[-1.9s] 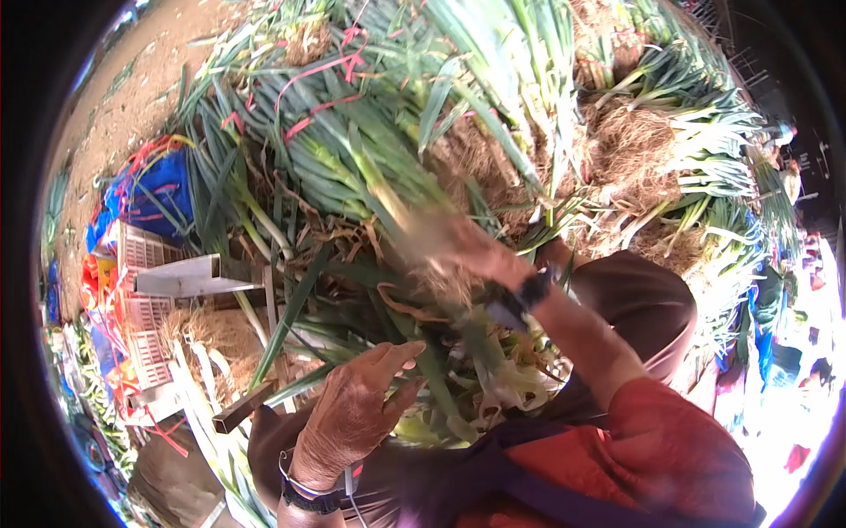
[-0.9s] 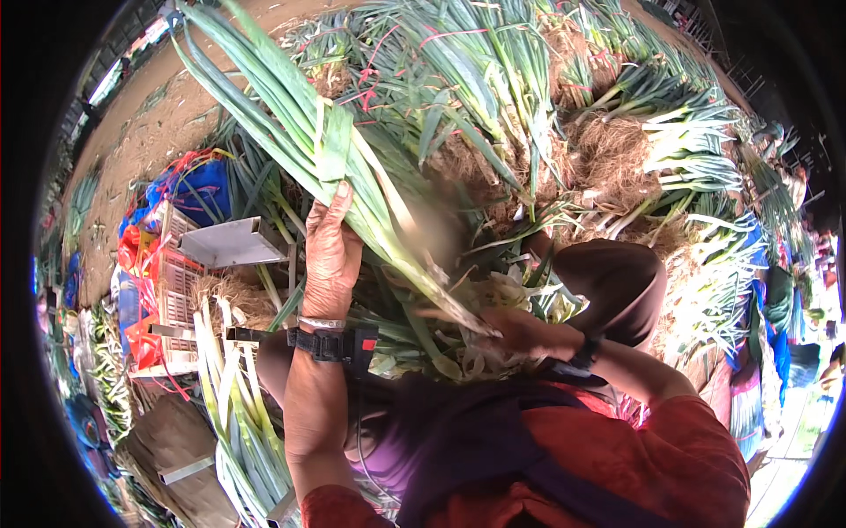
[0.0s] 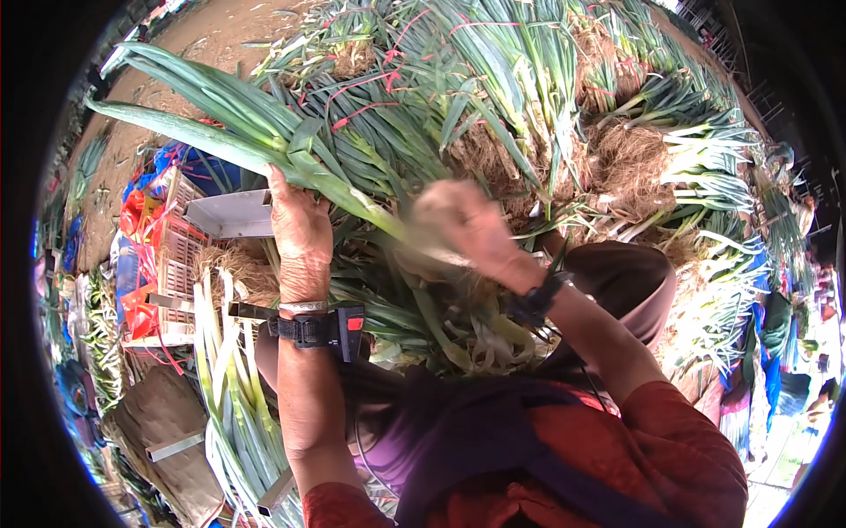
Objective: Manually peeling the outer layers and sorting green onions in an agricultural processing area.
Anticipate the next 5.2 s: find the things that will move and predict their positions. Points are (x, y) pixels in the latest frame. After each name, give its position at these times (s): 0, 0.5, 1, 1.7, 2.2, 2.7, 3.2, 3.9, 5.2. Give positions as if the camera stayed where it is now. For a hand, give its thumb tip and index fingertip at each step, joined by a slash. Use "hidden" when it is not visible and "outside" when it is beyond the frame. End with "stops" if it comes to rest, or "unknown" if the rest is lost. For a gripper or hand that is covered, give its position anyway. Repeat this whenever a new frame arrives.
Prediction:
slender green onion: (311, 174) (314, 194) (265, 210) (318, 201) (264, 214) (269, 203) (275, 207) (242, 218) (277, 217)
left hand: (272, 168)/(292, 154) (262, 174)/(293, 164) (195, 187)/(219, 167) (255, 169)/(294, 146) (185, 195)/(227, 142) (187, 207)/(216, 153) (196, 205)/(225, 158) (171, 221)/(192, 187) (196, 216)/(216, 193)
right hand: (432, 218)/(431, 193) (395, 290)/(394, 279) (500, 319)/(487, 306) (361, 201)/(353, 209) (479, 257)/(478, 241) (401, 252)/(402, 224) (373, 255)/(379, 242) (463, 238)/(466, 226) (430, 254)/(420, 243)

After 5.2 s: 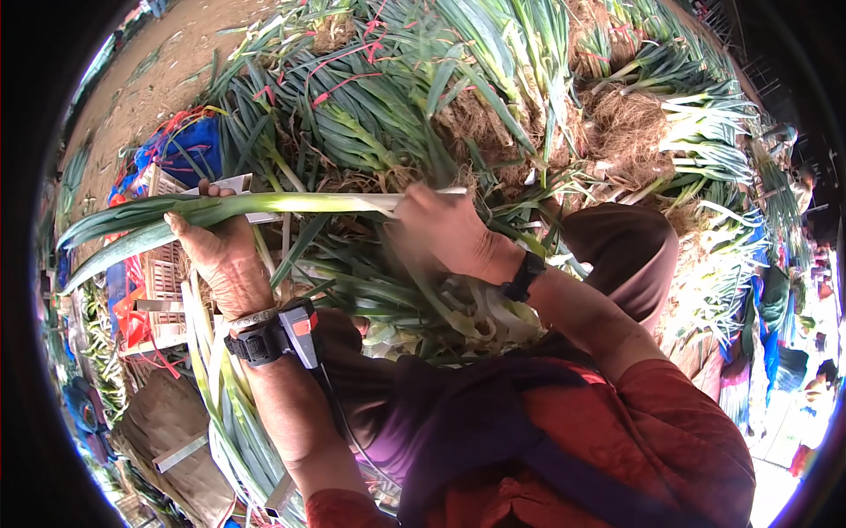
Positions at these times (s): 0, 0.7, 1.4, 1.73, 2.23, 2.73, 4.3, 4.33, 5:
slender green onion: (251, 203) (226, 209) (253, 192) (260, 186) (249, 193) (252, 207) (366, 82) (359, 87) (405, 98)
left hand: (167, 214)/(189, 186) (159, 211)/(171, 199) (179, 186)/(199, 163) (179, 193)/(197, 167) (208, 173)/(208, 166) (195, 184)/(198, 174) (414, 138)/(425, 120) (420, 133)/(431, 117) (435, 112)/(443, 112)
right hand: (420, 228)/(409, 217) (506, 229)/(496, 213) (432, 137)/(428, 144) (539, 170)/(536, 160) (412, 237)/(411, 219) (474, 215)/(471, 202) (468, 319)/(451, 312) (460, 319)/(445, 311) (474, 304)/(474, 301)

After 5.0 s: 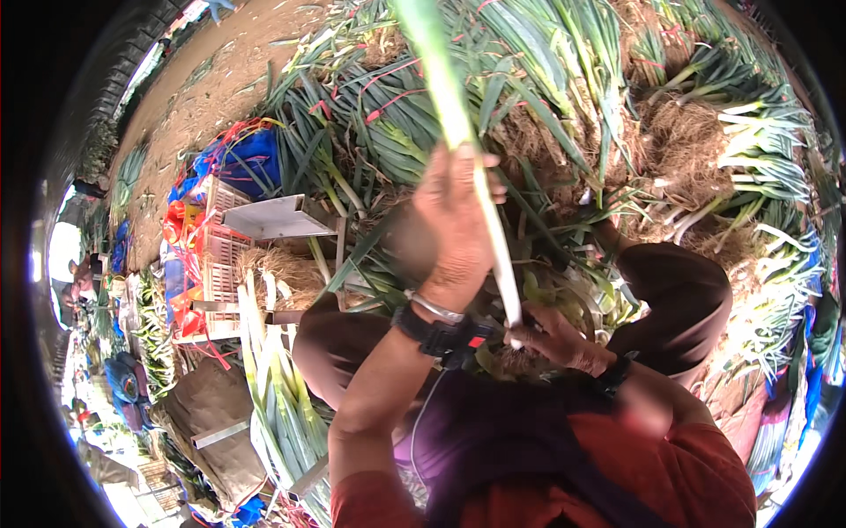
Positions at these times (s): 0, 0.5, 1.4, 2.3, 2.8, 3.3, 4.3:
slender green onion: (452, 119) (316, 161) stops
thick green onion with broad leaves: (403, 152) (403, 152) (426, 157) (527, 206) (403, 176) (334, 183) (391, 52)
left hand: (466, 149)/(477, 147) (262, 192)/(275, 166) (321, 181)/(338, 176) (438, 190)/(485, 186) (348, 156)/(361, 137) (253, 174)/(274, 147) (462, 220)/(460, 202)
right hand: (512, 333)/(513, 329) (369, 237)/(371, 231) (484, 226)/(491, 208) (667, 360)/(670, 328) (500, 275)/(494, 250) (542, 286)/(547, 267) (451, 245)/(448, 211)

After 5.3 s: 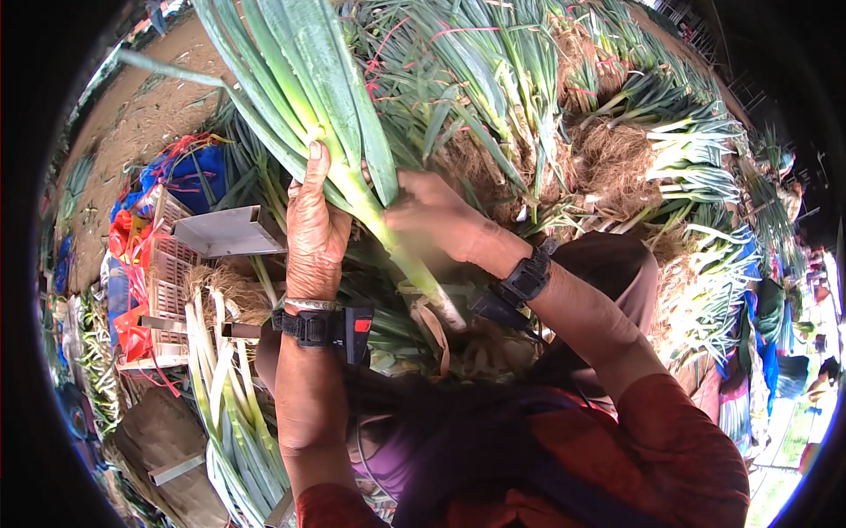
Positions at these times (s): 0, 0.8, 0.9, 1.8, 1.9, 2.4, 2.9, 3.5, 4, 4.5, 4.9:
thick green onion with broad leaves: (346, 178) (297, 220) (294, 219) (296, 210) (293, 201) (267, 213) (270, 232) (285, 206) (297, 206) (300, 211) (255, 219)
left hand: (313, 147)/(325, 135) (204, 168)/(281, 166) (206, 174)/(281, 169) (210, 165)/(266, 141) (206, 170)/(259, 130) (193, 170)/(207, 166) (188, 191)/(206, 188) (226, 171)/(234, 166) (252, 165)/(259, 160) (247, 176)/(259, 170) (167, 212)/(212, 148)
right hand: (381, 217)/(371, 193) (486, 299)/(477, 284) (439, 281)/(434, 259) (428, 344)/(419, 331) (433, 265)/(422, 254) (462, 261)/(459, 254) (530, 364)/(524, 348) (380, 253)/(378, 220) (363, 235)/(363, 219) (363, 226)/(361, 218) (438, 225)/(438, 221)

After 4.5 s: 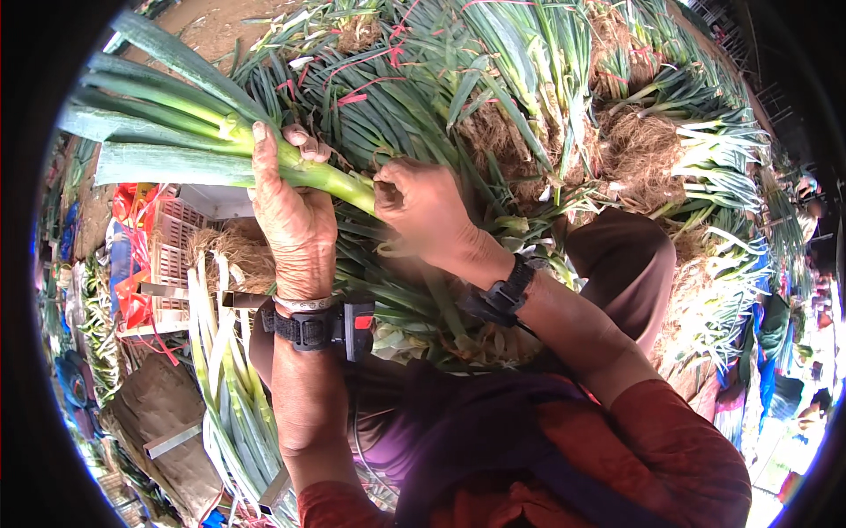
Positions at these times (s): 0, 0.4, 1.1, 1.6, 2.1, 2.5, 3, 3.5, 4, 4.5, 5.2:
thick green onion with broad leaves: (315, 174) (263, 182) (249, 186) (276, 182) (282, 180) (287, 179) (284, 187) (238, 201) (230, 216) (219, 227) (234, 206)
left hand: (256, 133)/(271, 128) (164, 173)/(219, 102) (149, 205)/(175, 165) (187, 187)/(211, 176) (206, 174)/(223, 170) (211, 183)/(227, 177) (198, 179)/(226, 166) (141, 193)/(182, 157) (123, 236)/(155, 161) (118, 255)/(152, 165) (132, 243)/(160, 188)
right hand: (384, 194)/(382, 185) (462, 199)/(462, 194) (490, 184)/(498, 163) (390, 194)/(392, 178) (382, 187)/(380, 176) (389, 215)/(386, 205) (472, 253)/(472, 248) (478, 285)/(469, 274) (420, 239)/(413, 216) (410, 244)/(401, 228) (491, 207)/(490, 204)

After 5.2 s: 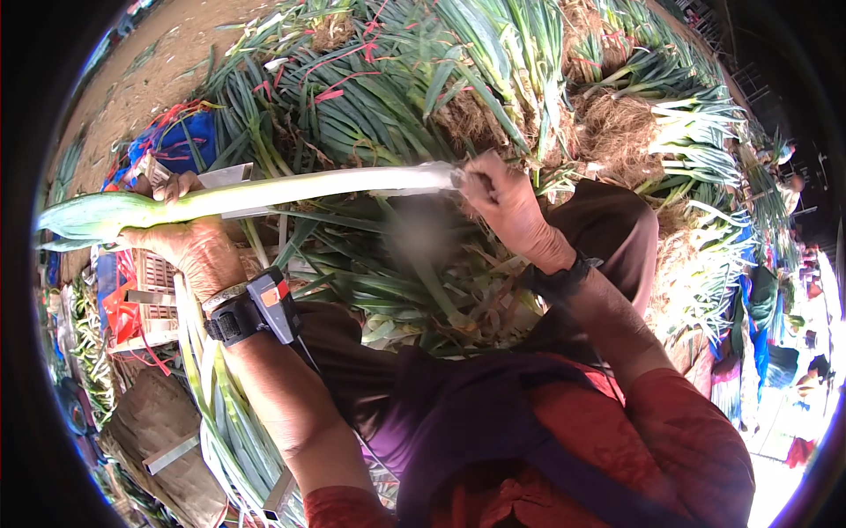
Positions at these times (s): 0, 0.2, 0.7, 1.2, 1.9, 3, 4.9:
thick green onion with broad leaves: (218, 201) (222, 201) (237, 196) (243, 195) (233, 204) (182, 257) (214, 438)
left hand: (117, 246)/(144, 186) (119, 245)/(142, 191) (129, 224)/(160, 178) (140, 211)/(167, 176) (129, 233)/(153, 200) (88, 263)/(107, 222) (122, 484)/(129, 484)
right hand: (473, 183)/(471, 180) (498, 192)/(497, 178) (434, 201)/(434, 181) (434, 200)/(433, 181) (490, 211)/(489, 192) (534, 285)/(517, 273) (373, 307)/(361, 297)

